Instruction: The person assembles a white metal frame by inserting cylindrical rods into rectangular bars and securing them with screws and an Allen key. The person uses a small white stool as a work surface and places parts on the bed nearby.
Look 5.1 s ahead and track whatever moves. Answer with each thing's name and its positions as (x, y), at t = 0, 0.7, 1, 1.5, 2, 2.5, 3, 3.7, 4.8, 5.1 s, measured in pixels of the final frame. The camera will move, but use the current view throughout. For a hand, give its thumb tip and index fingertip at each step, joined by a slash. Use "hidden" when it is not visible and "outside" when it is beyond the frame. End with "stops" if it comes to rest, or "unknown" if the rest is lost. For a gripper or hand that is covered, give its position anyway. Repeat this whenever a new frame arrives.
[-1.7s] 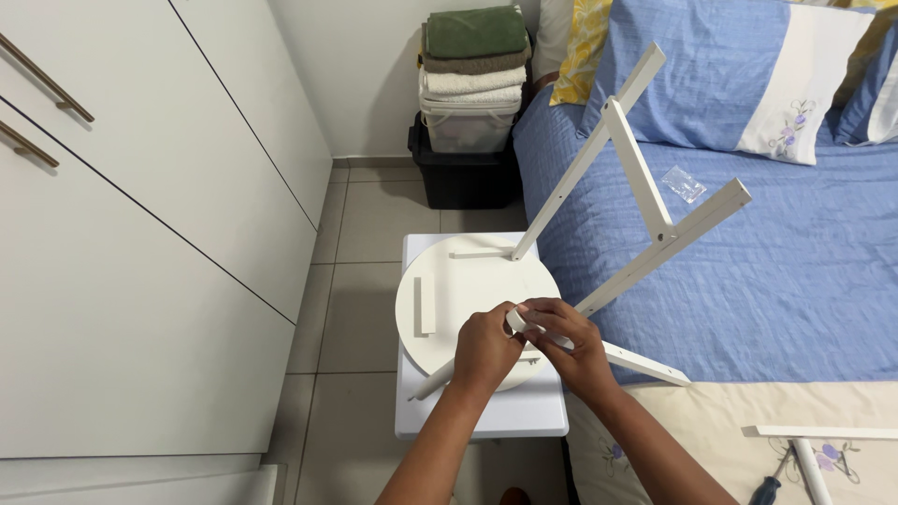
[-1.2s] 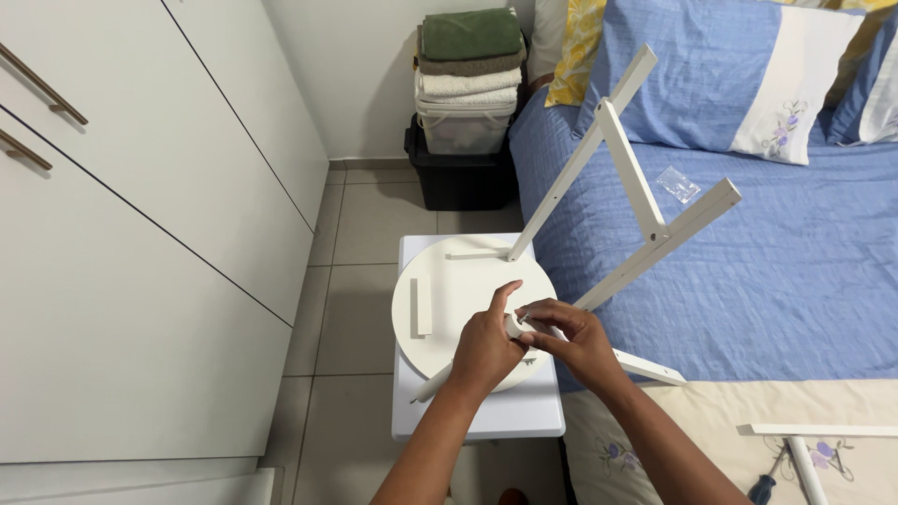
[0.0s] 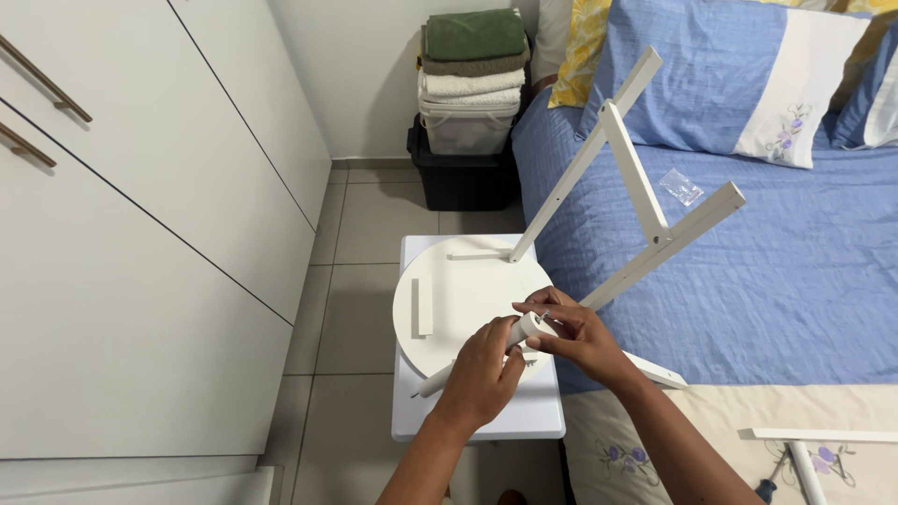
white cylindrical rod: (456, 366) (460, 374) (453, 360) (452, 375) (449, 373) (446, 370) (444, 368) (444, 341) (436, 340) (434, 342)
white rectangular bar: (626, 359) (623, 360) (600, 344) (611, 352) (593, 341) (569, 339) (609, 353) (569, 346) (620, 366) (559, 351)
metal Allen key: hidden hidden hidden hidden outside outside (731, 410) (542, 305) (527, 317) (522, 325)
left hand: (519, 351)/(516, 324) (538, 327)/(521, 344) (531, 314)/(513, 326) (525, 315)/(498, 336) (495, 303)/(481, 320) (464, 294)/(466, 300) (517, 314)/(495, 321) (509, 312)/(493, 326) (504, 322)/(489, 333) (505, 328)/(491, 334)
right hand: (528, 344)/(514, 312) (534, 347)/(514, 309) (575, 336)/(570, 307) (651, 410)/(642, 407) outside outside (694, 415)/(692, 402) (538, 298)/(547, 307) (533, 311)/(544, 321) (526, 317)/(542, 320)

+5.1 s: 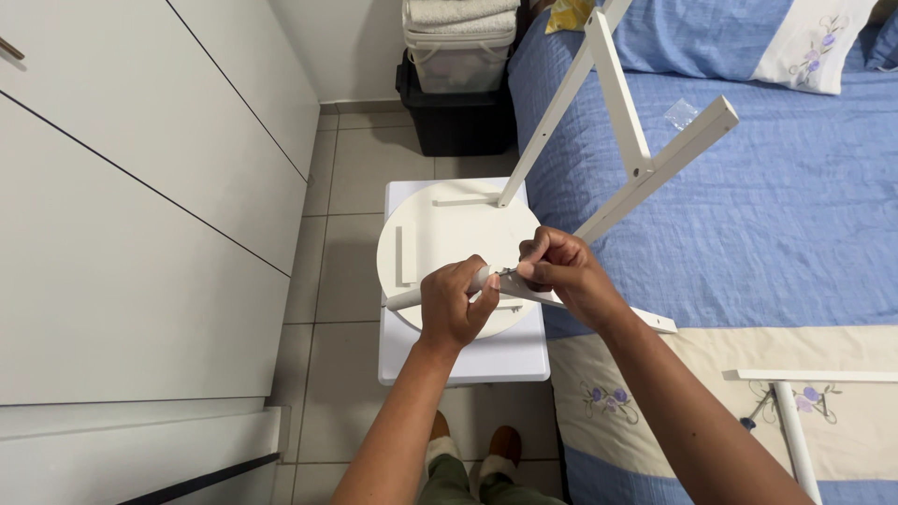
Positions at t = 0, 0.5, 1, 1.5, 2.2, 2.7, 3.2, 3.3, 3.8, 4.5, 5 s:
white rectangular bar: (558, 299) (608, 311) (590, 307) (565, 299) (534, 294) (557, 302) (649, 328) (657, 329) (565, 304) (596, 313) (558, 302)
metal Allen key: (515, 271) (517, 265) (503, 274) (517, 260) (513, 268) (510, 273) (509, 297) (507, 296) (507, 257) (495, 291) (509, 266)
right hand: (524, 265)/(540, 267) (520, 264)/(520, 267) (504, 303)/(494, 294) (517, 237)/(529, 255) (481, 247)/(504, 263) (515, 258)/(517, 252) (505, 313)/(508, 294) (502, 318)/(511, 300) (495, 226)/(494, 220) (487, 315)/(500, 313) (503, 235)/(516, 248)

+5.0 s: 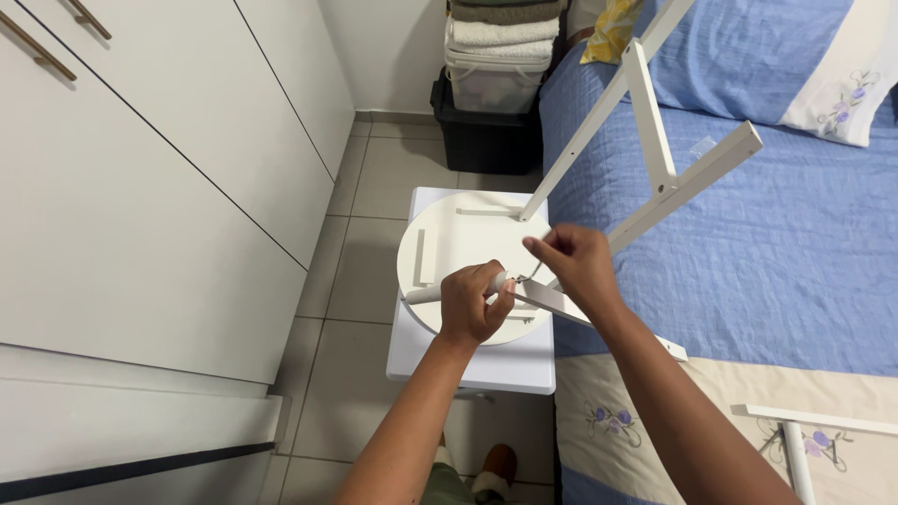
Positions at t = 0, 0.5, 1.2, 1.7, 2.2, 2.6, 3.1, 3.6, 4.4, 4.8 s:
white rectangular bar: (578, 311) (609, 327) (615, 334) (606, 324) (565, 313) (615, 330) (610, 327) (606, 323) (613, 329) (590, 319)
metal Allen key: (536, 269) (518, 288) (529, 290) (526, 279) (523, 269) (524, 288) (522, 290) (521, 292) (525, 280) (502, 290)
right hand: (529, 242)/(539, 256) (503, 308)/(516, 311) (533, 297)/(539, 315) (497, 308)/(509, 298) (514, 245)/(511, 241) (533, 293)/(535, 307) (499, 269)/(510, 270) (525, 305)/(528, 320) (527, 264)/(540, 281) (493, 313)/(497, 316)

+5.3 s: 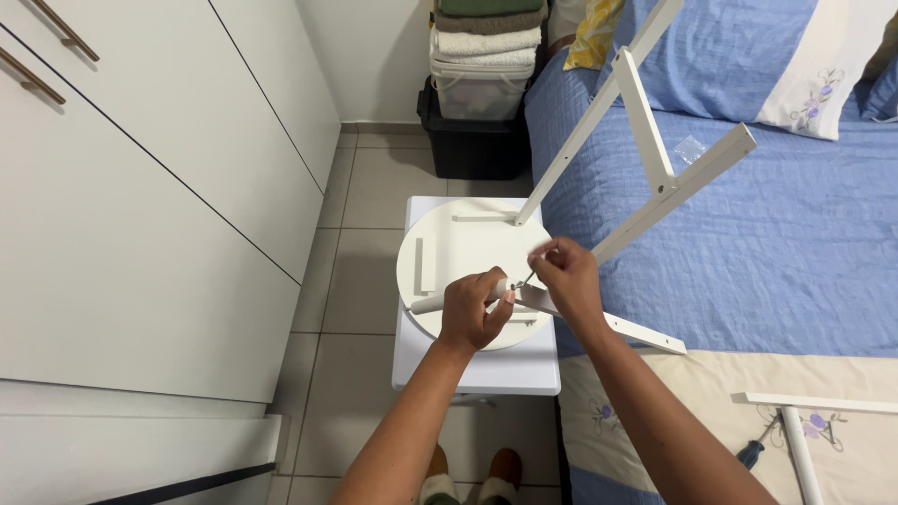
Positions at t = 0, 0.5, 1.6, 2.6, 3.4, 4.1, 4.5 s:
white rectangular bar: (610, 321) (599, 318) (645, 335) (597, 320) (630, 329) (606, 322) (605, 319)
metal Allen key: (530, 274) (518, 302) hidden hidden (515, 269) (504, 271) (508, 267)
left hand: (513, 292)/(504, 290) (511, 288)/(501, 289) (517, 294)/(498, 292) (522, 291)/(504, 294) (536, 304)/(511, 303) (525, 300)/(502, 292) (527, 303)/(504, 289)
right hand: (528, 255)/(534, 262) (512, 326)/(521, 331) (493, 294)/(525, 290) (502, 249)/(521, 288) (537, 255)/(530, 269) (503, 258)/(514, 291) (504, 258)/(512, 287)

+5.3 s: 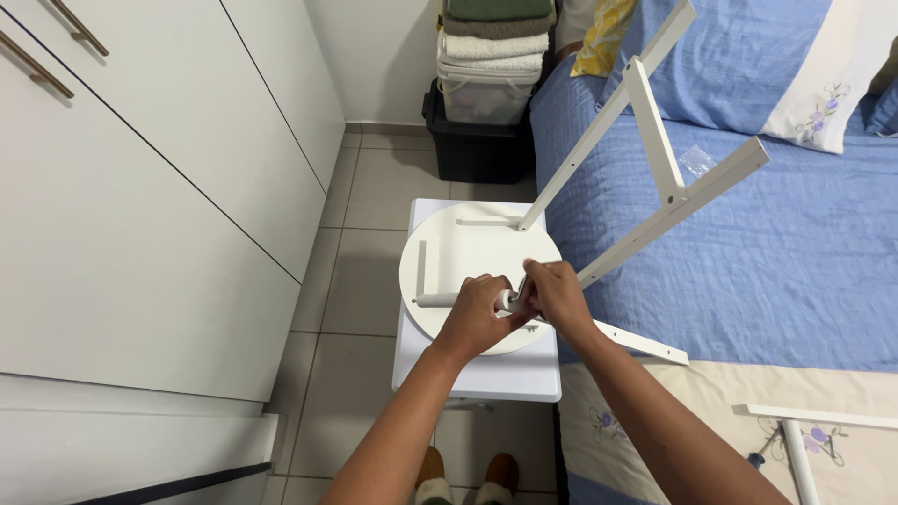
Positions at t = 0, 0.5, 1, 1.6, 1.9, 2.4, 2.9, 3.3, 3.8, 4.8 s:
white cylindrical rod: (457, 299) (460, 303) (460, 305) (456, 305) (456, 306) (457, 304) (458, 291) (461, 288) (463, 287) (448, 245)
white rectangular bar: (606, 331) (634, 342) (570, 326) (625, 341) (617, 340) (618, 338) (617, 337) (606, 334) (606, 334) (593, 349)
metal Allen key: (523, 288) (529, 288) (531, 290) (523, 302) (519, 304) (526, 300) (523, 303) (528, 305) (529, 307) (514, 290)
left hand: (536, 319)/(507, 311) (541, 324)/(511, 312) (537, 327)/(509, 317) (532, 322)/(506, 313) (531, 321)/(502, 315) (529, 320)/(502, 314) (532, 319)/(505, 311) (533, 320)/(511, 309) (527, 319)/(513, 307) (468, 294)/(446, 271)
right hand: (525, 261)/(526, 299) (527, 289)/(533, 273) (526, 305)/(541, 283) (522, 307)/(545, 308) (519, 309)/(545, 318) (539, 290)/(538, 308) (543, 292)/(533, 305) (550, 299)/(532, 308) (550, 299)/(536, 313) (520, 296)/(520, 316)

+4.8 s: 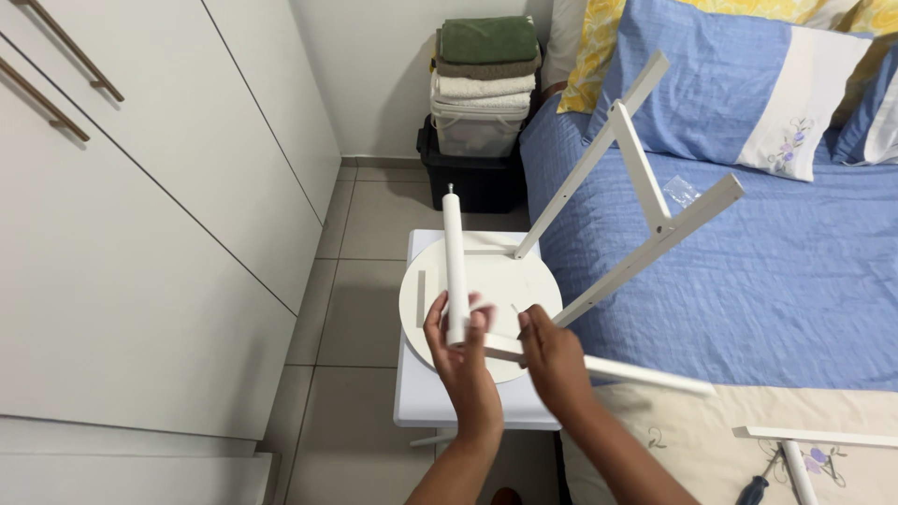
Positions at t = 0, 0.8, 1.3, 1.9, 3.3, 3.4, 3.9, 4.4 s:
white cylindrical rod: (455, 269) (471, 267) (471, 284) (507, 320) (682, 364) (733, 384) outside outside
white rectangular bar: (595, 366) (455, 431) (426, 430) (424, 414) (552, 456) (590, 481) outside (889, 499)
metal Allen key: (516, 311) hidden hidden hidden (889, 417) outside outside hidden
left hand: (475, 315)/(452, 294) (367, 286)/(416, 293) (374, 284)/(417, 295) (462, 364)/(465, 324) (571, 352)/(570, 330) (620, 366)/(613, 346) outside/(888, 400) outside
right hand: (522, 317)/(523, 337) (556, 204)/(552, 222) (580, 229)/(567, 254) (629, 266)/(615, 287) outside/(853, 409) outside outside outside

